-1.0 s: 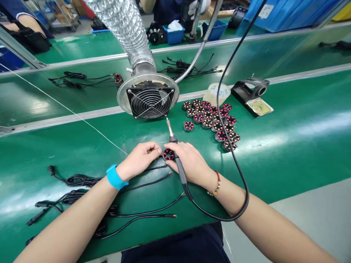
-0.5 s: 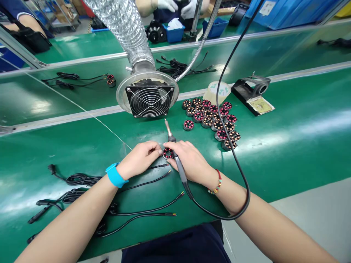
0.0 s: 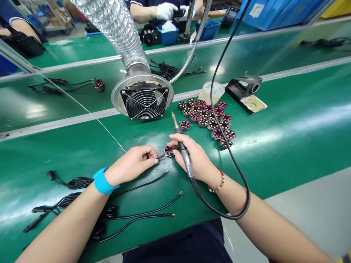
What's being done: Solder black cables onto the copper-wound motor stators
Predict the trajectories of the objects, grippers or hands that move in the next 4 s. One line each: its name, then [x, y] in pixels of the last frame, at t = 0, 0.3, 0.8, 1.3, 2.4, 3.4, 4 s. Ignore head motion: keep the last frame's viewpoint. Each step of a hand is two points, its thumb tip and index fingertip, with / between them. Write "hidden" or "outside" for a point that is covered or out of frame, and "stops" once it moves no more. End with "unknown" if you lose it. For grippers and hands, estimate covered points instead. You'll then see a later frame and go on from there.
grey and black soldering iron: [185, 156] [185, 157] [187, 156] [186, 158] [193, 158] [210, 158] [211, 158]
left hand: [158, 161]/[154, 164] [160, 158]/[157, 162] [160, 158]/[158, 165] [161, 150]/[162, 162] [160, 152]/[157, 157] stops
right hand: [175, 151]/[167, 138] [170, 154]/[169, 138] [169, 153]/[172, 135] [168, 154]/[170, 138] [175, 148]/[170, 134] [179, 150]/[177, 152] [179, 150]/[178, 153]

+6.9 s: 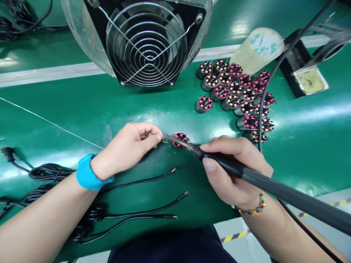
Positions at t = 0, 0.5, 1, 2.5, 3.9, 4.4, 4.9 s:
grey and black soldering iron: [252, 178] [249, 176] [252, 176] [226, 165] [192, 162] [192, 159] [204, 162]
bundled black cable: [52, 173] [52, 172] [51, 173] [47, 175] [34, 188] [39, 185] [44, 184]
left hand: [163, 135]/[160, 144] [162, 132]/[162, 139] [161, 133]/[161, 140] [162, 133]/[161, 140] [161, 144]/[162, 147] [160, 141]/[161, 146] [159, 141]/[162, 146]
right hand: [203, 156]/[200, 152] [202, 156]/[198, 152] [205, 154]/[201, 150] [190, 139]/[189, 115] [173, 146]/[165, 132] [176, 143]/[165, 129] [183, 140]/[175, 121]

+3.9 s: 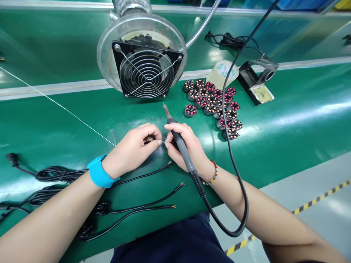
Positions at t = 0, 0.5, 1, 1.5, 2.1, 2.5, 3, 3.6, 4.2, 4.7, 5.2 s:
grey and black soldering iron: [184, 152] [184, 150] [193, 150] [236, 152] [234, 152] [211, 153] [181, 151] [184, 154] [192, 154] [187, 157] [190, 154]
bundled black cable: [59, 175] [62, 173] [67, 172] [74, 170] [75, 170] [74, 170] [64, 173] [60, 176] [63, 175] [67, 174] [72, 172]
right hand: [168, 142]/[162, 129] [170, 140]/[162, 127] [176, 136]/[169, 121] [199, 145]/[195, 142] [198, 142]/[194, 142] [179, 137]/[175, 123] [170, 138]/[160, 130] [169, 141]/[161, 132] [171, 141]/[166, 130] [172, 145]/[163, 138] [173, 140]/[167, 130]

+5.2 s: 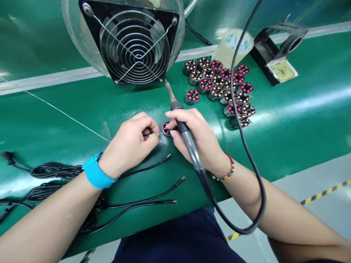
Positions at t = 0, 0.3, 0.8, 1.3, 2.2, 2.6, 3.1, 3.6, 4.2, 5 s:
grey and black soldering iron: [191, 146] [231, 151] [245, 149] [246, 146] [183, 143] [180, 144] [172, 146] [183, 147] [190, 137] [206, 126]
pink copper-wound stator: [167, 129] [171, 129] [171, 129] [171, 129] [168, 129] [168, 131] [157, 129] [169, 131] [180, 125] [130, 110]
bundled black cable: [55, 171] [58, 170] [62, 169] [62, 169] [51, 174] [45, 177] [34, 190] [39, 181] [45, 187] outside
left hand: [154, 133]/[157, 137] [155, 132]/[158, 137] [156, 132]/[158, 137] [156, 133]/[158, 137] [157, 134]/[155, 131] [159, 131]/[154, 136] [161, 132]/[155, 139] [159, 132]/[159, 142] [70, 112]/[90, 117] [52, 132]/[69, 130]
right hand: [171, 131]/[162, 119] [187, 128]/[186, 120] [194, 136]/[188, 140] [196, 129]/[192, 130] [171, 130]/[158, 115] [169, 135]/[159, 115] [163, 132]/[152, 124] [170, 136]/[158, 119] [178, 129]/[173, 111] [190, 113]/[185, 101]

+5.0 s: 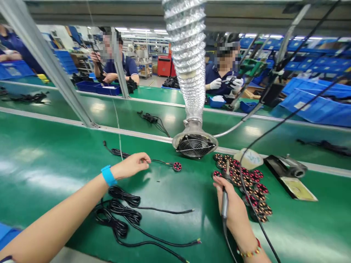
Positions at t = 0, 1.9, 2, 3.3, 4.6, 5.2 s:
grey and black soldering iron: [225, 199] [227, 200] [225, 200] [205, 207] [217, 206] [217, 204]
pink copper-wound stator: [217, 175] [210, 184] [211, 184] [195, 194] [198, 193] [197, 192]
bundled black cable: hidden [132, 184] [133, 182] [142, 182] [140, 181] [143, 182]
left hand: [146, 162]/[147, 163] [155, 165]/[152, 164] [173, 189]/[171, 195] [197, 188]/[186, 191] [191, 195]/[185, 198] [196, 188]/[190, 201]
right hand: [215, 185]/[212, 177] [218, 188]/[215, 176] [219, 190]/[215, 176] [192, 198]/[195, 183] [203, 196]/[206, 183] [201, 193]/[205, 181]

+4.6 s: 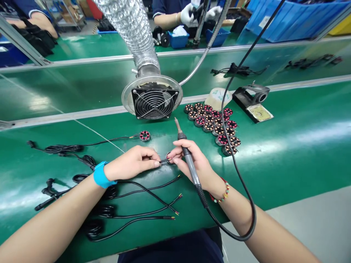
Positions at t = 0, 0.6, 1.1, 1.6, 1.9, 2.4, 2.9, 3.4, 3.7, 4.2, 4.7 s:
grey and black soldering iron: [190, 164] [190, 162] [187, 165] [205, 162] [220, 164] [217, 165] [203, 165] [181, 165] [181, 162] [178, 169] [177, 168]
bundled black cable: [83, 179] [86, 179] [86, 179] [90, 176] [92, 175] [92, 175] [91, 175] [89, 176] [88, 176] stops
left hand: [162, 163]/[159, 167] [165, 154]/[163, 169] [171, 162]/[165, 172] [162, 155]/[160, 160] [162, 154]/[160, 160] [161, 154]/[159, 161] [161, 154]/[160, 160] [161, 154]/[160, 161] [160, 151]/[161, 154] [161, 155]/[159, 157] [165, 158]/[163, 161]
right hand: [175, 160]/[174, 145] [171, 158]/[174, 143] [170, 160]/[172, 148] [182, 154]/[179, 145] [187, 156]/[185, 157] [185, 156]/[184, 156] [179, 154]/[177, 144] [169, 155]/[160, 144] [171, 153]/[163, 142] [167, 157]/[158, 148] [167, 158]/[159, 147]

